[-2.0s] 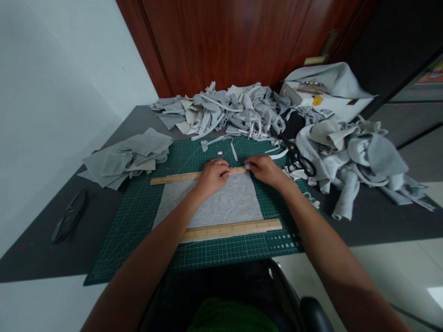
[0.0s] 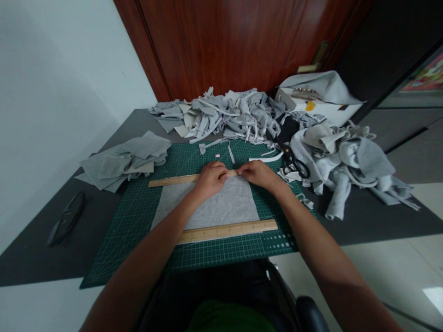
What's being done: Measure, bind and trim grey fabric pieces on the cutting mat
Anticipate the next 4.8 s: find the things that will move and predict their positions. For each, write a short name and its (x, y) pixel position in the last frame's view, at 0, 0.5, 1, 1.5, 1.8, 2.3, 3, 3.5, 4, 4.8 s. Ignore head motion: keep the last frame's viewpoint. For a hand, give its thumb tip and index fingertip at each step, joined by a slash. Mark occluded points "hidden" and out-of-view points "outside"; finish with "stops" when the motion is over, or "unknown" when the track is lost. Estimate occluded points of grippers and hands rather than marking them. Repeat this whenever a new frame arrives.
wide wooden ruler: (222, 231) (222, 231) (218, 234) (216, 235) (215, 234) (216, 237) (212, 238) (200, 239) stops
left hand: (226, 175)/(229, 175) (238, 204)/(238, 205) (223, 224)/(221, 230) (222, 224)/(225, 228) (223, 224)/(226, 227) (227, 226)/(227, 232) (228, 226)/(227, 232) (227, 225)/(226, 232) (227, 225)/(227, 229) (226, 225)/(227, 228)
right hand: (240, 173)/(236, 174) (239, 174)/(236, 175) (239, 175)/(237, 175) (249, 196)/(250, 202) (266, 217)/(278, 225) (265, 220)/(279, 228) (262, 220)/(275, 229) (253, 222)/(265, 230) (277, 197)/(278, 202) (261, 220)/(262, 223)

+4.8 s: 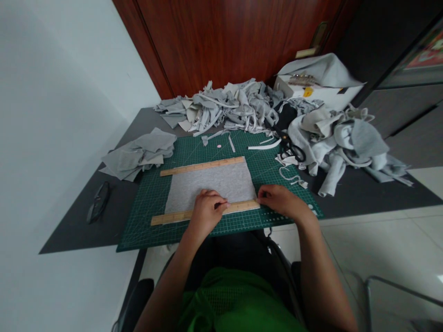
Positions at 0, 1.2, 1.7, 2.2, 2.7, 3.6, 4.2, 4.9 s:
small pale blue tailor's chalk: hidden (258, 202) (258, 200) (275, 187) (264, 190) (261, 197) (259, 203) (258, 204)
right hand: (258, 200)/(259, 202) (258, 202)/(259, 203) (258, 197)/(260, 198) (271, 190)/(265, 184) (264, 192)/(262, 194) (262, 197)/(261, 199) (262, 201)/(259, 205) (260, 204)/(256, 209)

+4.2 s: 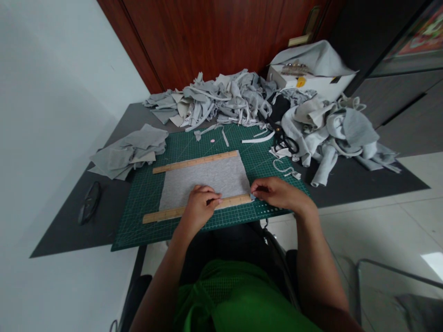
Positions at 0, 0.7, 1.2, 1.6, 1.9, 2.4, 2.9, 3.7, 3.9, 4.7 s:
small pale blue tailor's chalk: (253, 196) (252, 197) (252, 196) (251, 195) (252, 197) (253, 202) (251, 197) (262, 188) (258, 187) (241, 181)
right hand: (256, 194)/(253, 198) (254, 197)/(250, 202) (253, 196)/(249, 201) (250, 192)/(248, 199) (252, 194)/(247, 200) (251, 198)/(248, 206) (252, 193)/(248, 200) (262, 188)/(258, 194) (262, 175)/(267, 178) (234, 183)/(234, 187)

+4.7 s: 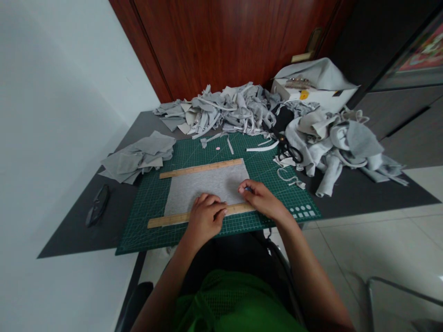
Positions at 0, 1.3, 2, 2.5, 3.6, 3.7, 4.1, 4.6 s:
wide wooden ruler: (204, 215) (202, 215) (212, 206) (233, 193) (263, 202) (262, 202) (262, 203) (259, 201)
left hand: (224, 209)/(229, 207) (225, 212)/(228, 205) (226, 213)/(230, 202) (226, 214)/(240, 203) (221, 215)/(243, 212) stops
right hand: (239, 190)/(239, 194) (244, 206)/(237, 205) (247, 205)/(249, 203) (264, 214)/(269, 222) (276, 237)/(273, 242) (275, 238)/(274, 242) (279, 243)/(278, 248) (275, 243)/(274, 246)

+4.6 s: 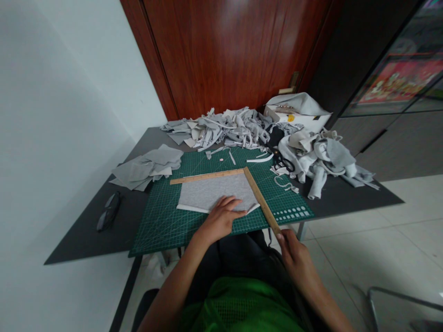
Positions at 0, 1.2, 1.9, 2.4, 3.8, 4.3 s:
wide wooden ruler: (262, 202) (254, 206) stops
left hand: (229, 217)/(248, 214) (246, 219)/(252, 215) (249, 224)/(257, 219) (253, 227)/(261, 215) (257, 234)/(261, 216) (257, 234)/(259, 214)
right hand: (278, 237)/(278, 242) (266, 234)/(258, 224) (267, 234)/(256, 222) (269, 233)/(257, 218) (262, 215)/(258, 212) (269, 222)/(258, 214)

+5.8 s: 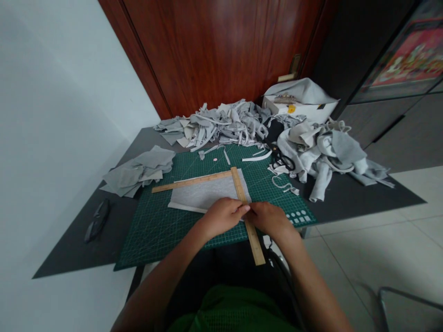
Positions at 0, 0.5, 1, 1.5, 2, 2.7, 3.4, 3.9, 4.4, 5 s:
left hand: (248, 207)/(243, 217) (243, 192)/(241, 188) (248, 200)/(242, 181) (249, 204)/(243, 182) (249, 207)/(243, 182) (248, 208)/(242, 182) (250, 205)/(241, 179) (250, 205)/(245, 180) stops
right hand: (247, 211)/(249, 216) (248, 213)/(251, 218) (251, 214)/(255, 219) (260, 228)/(265, 222) (261, 212)/(271, 216) (261, 218)/(269, 215) stops

